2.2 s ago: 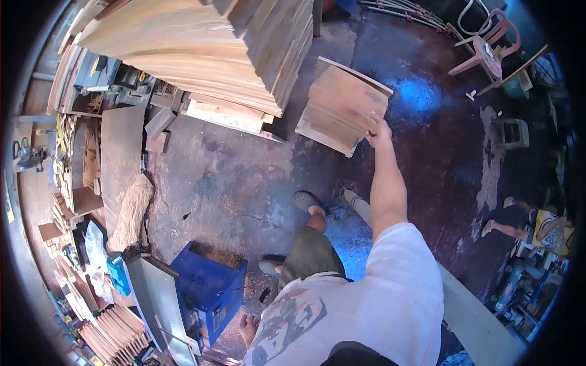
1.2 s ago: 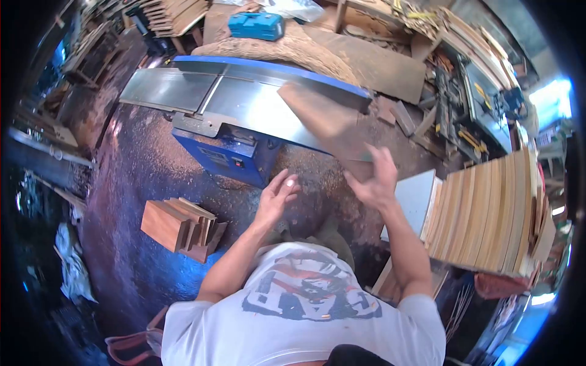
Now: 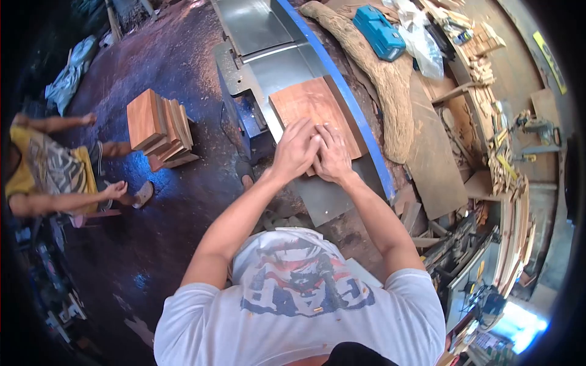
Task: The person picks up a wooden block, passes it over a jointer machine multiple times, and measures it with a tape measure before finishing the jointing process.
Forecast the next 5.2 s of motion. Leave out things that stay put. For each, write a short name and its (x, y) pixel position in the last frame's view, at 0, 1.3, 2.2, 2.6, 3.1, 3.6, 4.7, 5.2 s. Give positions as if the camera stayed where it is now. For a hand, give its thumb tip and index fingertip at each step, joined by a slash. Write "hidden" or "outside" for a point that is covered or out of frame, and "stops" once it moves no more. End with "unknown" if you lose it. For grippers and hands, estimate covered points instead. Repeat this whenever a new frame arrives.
wide reddish-brown wooden block: (313, 122) (286, 73) (284, 68) (288, 74) (281, 60) (272, 46) (257, 21) (225, 10)
left hand: (318, 140)/(311, 120) (307, 60)/(291, 45) (304, 56)/(289, 41) unknown
right hand: (312, 154)/(315, 131) (286, 92)/(286, 78) (286, 82)/(284, 75) (291, 90)/(288, 81) (283, 71)/(280, 66) (271, 54)/(271, 49) (253, 27)/(256, 22) (216, 16)/(221, 12)

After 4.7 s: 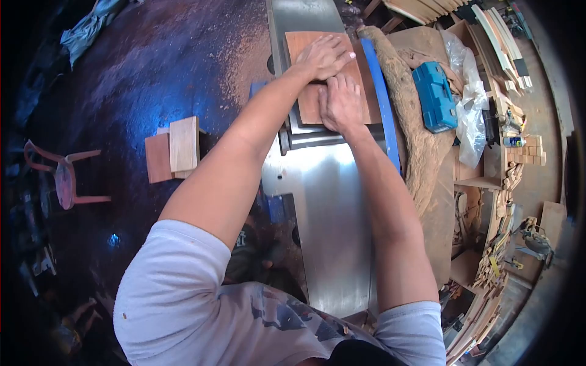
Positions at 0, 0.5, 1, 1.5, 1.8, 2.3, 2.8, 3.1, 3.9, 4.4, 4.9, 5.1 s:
wide reddish-brown wooden block: (328, 78) (285, 33) (105, 127) (222, 319) (337, 330) (384, 279) (386, 260) (388, 233) (400, 301) (374, 298) (385, 248) (385, 227)
left hand: (353, 57)/(345, 47) (269, 16)/(257, 30) (120, 120)/(159, 114) (241, 316)/(294, 320) (310, 298)/(330, 292) (396, 308)/(376, 271) (397, 286)/(374, 251) (397, 265)/(375, 233) (363, 323)/(368, 273) (366, 291)/(401, 285) (392, 280)/(376, 257) (391, 250)/(378, 241)
right hand: (321, 91)/(328, 83) (270, 43)/(278, 36) (325, 250)/(320, 239) (306, 358)/(311, 342) outside/(360, 343) (384, 294)/(409, 276) (386, 287)/(415, 262) (391, 264)/(416, 237) (365, 332)/(400, 305) (372, 319)/(401, 299) (382, 289)/(414, 267) (391, 269)/(412, 244)

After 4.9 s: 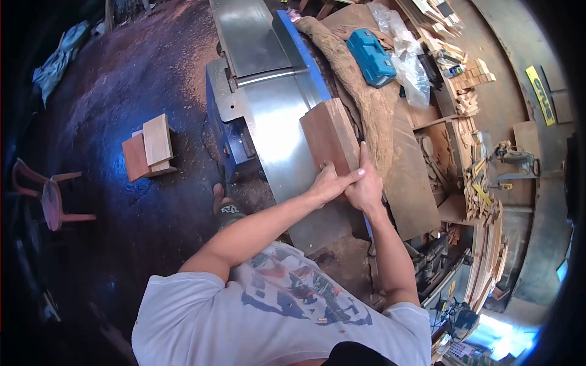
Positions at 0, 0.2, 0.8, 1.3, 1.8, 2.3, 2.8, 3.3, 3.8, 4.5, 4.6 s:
wide reddish-brown wooden block: (332, 140) (323, 119) (306, 80) (293, 56) (285, 40) (277, 27) (274, 32) (333, 150) (315, 99) (302, 72) (299, 68)
left hand: (354, 172)/(334, 165) (339, 142)/(329, 147) (325, 93)/(317, 105) (311, 64)/(298, 75) (298, 41)/(293, 52) (289, 24)/(286, 35) (287, 46)/(281, 43) (359, 180)/(330, 161) (338, 125)/(311, 107) (318, 87)/(308, 75) (318, 83)/(309, 71)
right hand: (345, 177)/(364, 143) (341, 149)/(348, 118) (320, 103)/(327, 74) (306, 74)/(313, 49) (294, 51)/(300, 30) (286, 33)/(292, 14) (291, 55)/(298, 29) (351, 183)/(357, 154) (332, 129)/(334, 100) (313, 95)/(317, 66) (312, 92)/(316, 63)

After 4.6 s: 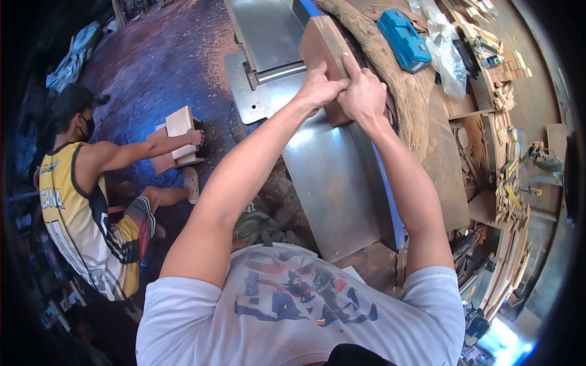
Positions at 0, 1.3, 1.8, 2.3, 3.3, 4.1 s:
wide reddish-brown wooden block: (327, 63) (310, 32) (303, 21) outside (364, 187) (354, 125)
left hand: (350, 81)/(338, 65) (325, 32)/(304, 27) (315, 19)/(295, 16) (305, 2)/(284, 1) (314, 209)/(306, 178) (383, 160)/(351, 137)
right hand: (343, 91)/(346, 56) (320, 41)/(321, 16) (307, 28)/(313, 6) (298, 6)/outside (394, 230)/(407, 187) (375, 165)/(381, 131)

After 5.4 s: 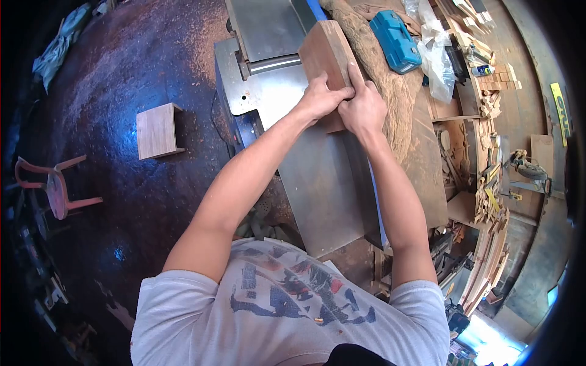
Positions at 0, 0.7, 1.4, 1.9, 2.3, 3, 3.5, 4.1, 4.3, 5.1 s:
wide reddish-brown wooden block: (329, 69) (320, 51) (312, 42) (307, 29) (302, 22) outside (162, 179) (160, 129) stops
left hand: (348, 90)/(335, 77) (345, 66)/(330, 62) (336, 43)/(321, 46) (325, 24)/(310, 28) (316, 13)/(309, 18) (273, 3)/outside (149, 203)/(158, 207) (150, 143)/(144, 148) (152, 180)/(142, 179) (206, 250)/(203, 234)
right hand: (346, 101)/(352, 66) (337, 75)/(343, 45) (330, 52)/(334, 27) (318, 32)/(323, 11) (312, 22)/(318, 2) (297, 1)/outside (168, 198)/(180, 171) (236, 250)/(245, 244) (235, 277)/(241, 272) (247, 349)/(235, 344)

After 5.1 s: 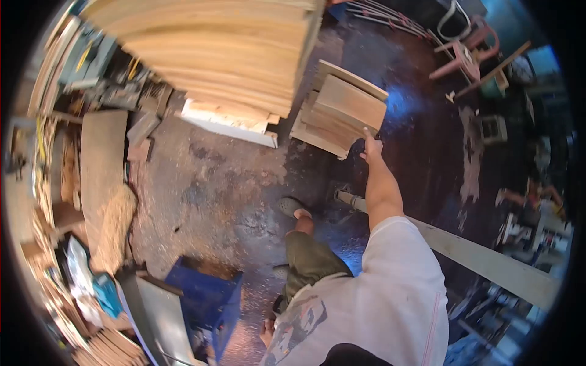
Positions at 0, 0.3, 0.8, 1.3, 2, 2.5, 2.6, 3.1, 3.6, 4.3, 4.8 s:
long orange-brown wooden block: (350, 106) (350, 106) (348, 103) (289, 246) (189, 346) (170, 336) (167, 334) (164, 329) (155, 329) (159, 322) (163, 327)
left hand: (271, 315)/(268, 316) (248, 319)/(242, 318) (245, 302)/(237, 301) (247, 321)/(236, 307) outside/(199, 354) (191, 359)/(181, 341) (190, 356)/(178, 337) (188, 347)/(175, 331) (173, 338)/(166, 326) (166, 340)/(165, 340) (155, 338)/(158, 344)
right hand: (364, 128)/(374, 138) (367, 119)/(371, 130) (360, 120)/(354, 125) (340, 270)/(313, 274) (215, 362)/(218, 350) (196, 352)/(186, 326) (190, 348)/(176, 320) (177, 326)/(164, 303) (158, 330)/(136, 326) (153, 306)/(152, 318) (165, 328)/(162, 334)

